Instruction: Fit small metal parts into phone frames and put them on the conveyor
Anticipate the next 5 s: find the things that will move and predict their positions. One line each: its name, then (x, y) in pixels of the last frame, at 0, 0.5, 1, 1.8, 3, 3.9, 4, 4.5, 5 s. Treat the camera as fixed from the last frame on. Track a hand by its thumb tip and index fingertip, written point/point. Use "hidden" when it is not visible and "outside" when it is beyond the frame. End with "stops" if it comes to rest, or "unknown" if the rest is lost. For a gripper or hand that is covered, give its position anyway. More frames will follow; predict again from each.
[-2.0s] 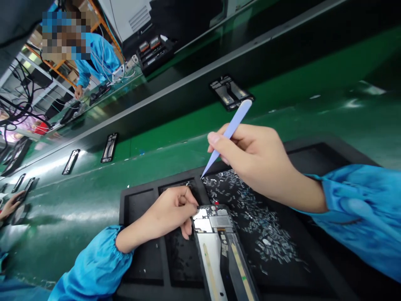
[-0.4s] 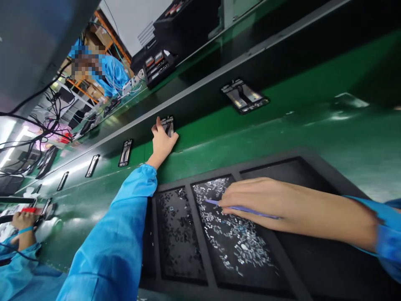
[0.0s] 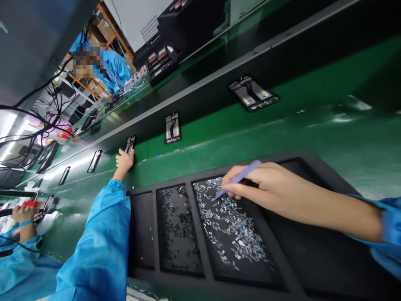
purple tweezers: (238, 179) (245, 172) (195, 200) (198, 201) (241, 197) (179, 188) (182, 193) (184, 197) (187, 183)
black phone frame with metal plates: (130, 146) (160, 232) (209, 249) (233, 256) (221, 258) (233, 256) (237, 256) (240, 256) (226, 253)
left hand: (135, 147)/(129, 145) (170, 231)/(135, 204) (225, 300)/(226, 267) (213, 274)/(227, 265) (213, 286)/(223, 261) (214, 281)/(231, 272) (216, 281)/(232, 271) (215, 280)/(232, 272) (207, 277)/(220, 264)
right hand: (223, 185)/(229, 197) (224, 177)/(237, 190) (181, 204)/(186, 213) (182, 208)/(186, 212) (212, 202)/(227, 203) (171, 198)/(175, 202) (172, 200)/(175, 204) (174, 205)/(178, 211) (174, 192)/(184, 202)

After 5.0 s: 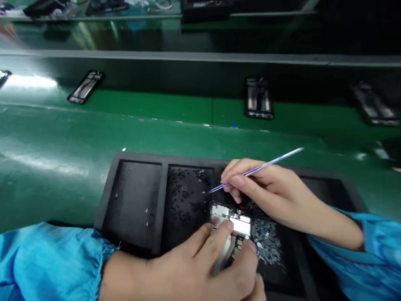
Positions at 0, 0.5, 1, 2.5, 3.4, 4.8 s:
purple tweezers: (256, 171) (262, 178) (263, 177) (275, 166) (265, 167) (266, 165)
black phone frame with metal plates: (229, 247) (268, 271) (272, 267) (273, 264) (268, 262) (277, 263)
left hand: (231, 285)/(255, 274) (217, 205)/(215, 198) (219, 217)/(222, 207) (216, 222)/(225, 205) (221, 228)/(226, 206) (223, 227)/(225, 199)
right hand: (224, 177)/(223, 192) (246, 183)/(248, 197) (249, 183)/(251, 197) (257, 172)/(258, 187) (252, 173)/(253, 188) (253, 173)/(256, 187)

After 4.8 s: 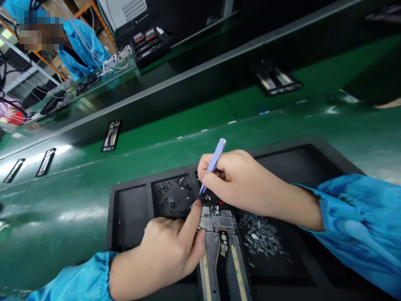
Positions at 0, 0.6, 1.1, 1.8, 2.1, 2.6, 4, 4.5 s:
purple tweezers: (212, 166) (266, 204) (264, 179) (247, 170) (253, 172) (243, 170) (287, 149) (219, 196)
black phone frame with metal plates: (221, 253) (221, 249) (219, 242) (220, 259) (221, 264) (156, 170) (183, 114) (183, 114)
black phone frame with metal plates: (112, 135) (112, 135) (112, 135) (112, 135) (112, 135) (112, 135) (157, 209) (227, 279)
left hand: (201, 232)/(200, 204) (203, 234)/(200, 207) (203, 232)/(200, 206) (201, 244)/(197, 216) outside/(222, 260) (166, 191)/(143, 146) (172, 201)/(107, 173) outside/(235, 261)
right hand: (206, 175)/(211, 187) (244, 200)/(227, 192) (241, 185)/(236, 184) (229, 181)/(230, 186) (235, 183)/(233, 183) (231, 181)/(228, 185) (275, 158)/(254, 166) (203, 207)/(200, 213)

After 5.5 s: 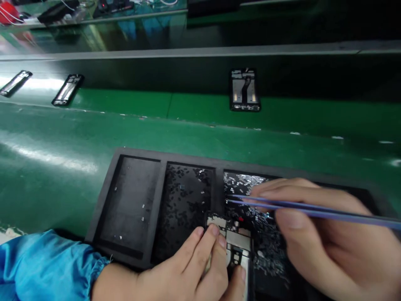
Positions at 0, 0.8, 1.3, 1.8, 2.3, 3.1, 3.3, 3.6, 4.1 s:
purple tweezers: (313, 212) (230, 190) (238, 185) (234, 190) (281, 187) (289, 206) (300, 201) (278, 199) (276, 200)
black phone frame with metal plates: (229, 261) (229, 252) (231, 255) (232, 256) (223, 256) (232, 258) stops
left hand: (219, 288)/(242, 269) (221, 284)/(237, 264) (230, 296)/(223, 249) (226, 295)/(227, 259) (212, 266)/(221, 251) (208, 245)/(210, 213) stops
right hand: (266, 206)/(256, 198) (208, 198)/(198, 195) (212, 192)/(204, 191) (212, 200)/(203, 199) (240, 180)/(244, 167) (244, 195)/(272, 212) (258, 191)/(283, 204) (250, 195)/(267, 205) (254, 200)/(269, 209)

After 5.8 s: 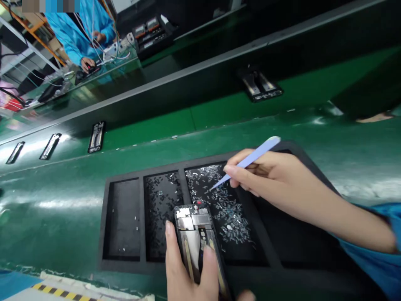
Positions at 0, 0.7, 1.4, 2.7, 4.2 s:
purple tweezers: (246, 162) (233, 171) (228, 170) (295, 261) hidden
black phone frame with metal plates: (199, 247) (158, 125) (172, 121) stops
black phone frame with metal plates: (96, 137) (96, 137) (109, 128) (183, 258) (192, 261)
left hand: (209, 271)/(200, 244) (155, 131)/(144, 102) (112, 134)/(105, 131) outside/(182, 240) outside/(193, 247)
right hand: (219, 171)/(229, 183) (216, 176)/(227, 191) (214, 175)/(224, 190) (252, 254)/(244, 247) unknown

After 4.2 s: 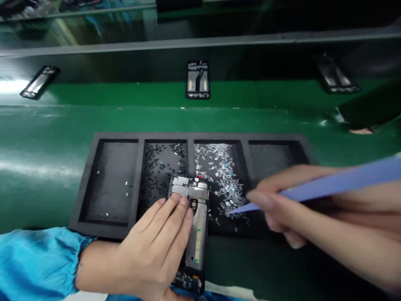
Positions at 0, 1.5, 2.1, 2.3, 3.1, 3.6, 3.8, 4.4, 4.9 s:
purple tweezers: hidden (218, 140) (221, 150) (218, 148) (238, 132) (196, 154) (194, 152) (194, 148) (193, 149)
black phone frame with metal plates: (188, 230) (188, 210) (189, 215) (189, 214) (189, 214) (186, 206) stops
left hand: (198, 279)/(192, 217) (184, 243)/(197, 222) (184, 241)/(194, 224) (186, 243)/(196, 224) (185, 244)/(195, 224) (188, 242)/(189, 212) (181, 238)/(190, 213) (192, 247)/(193, 219) (190, 244)/(202, 223)

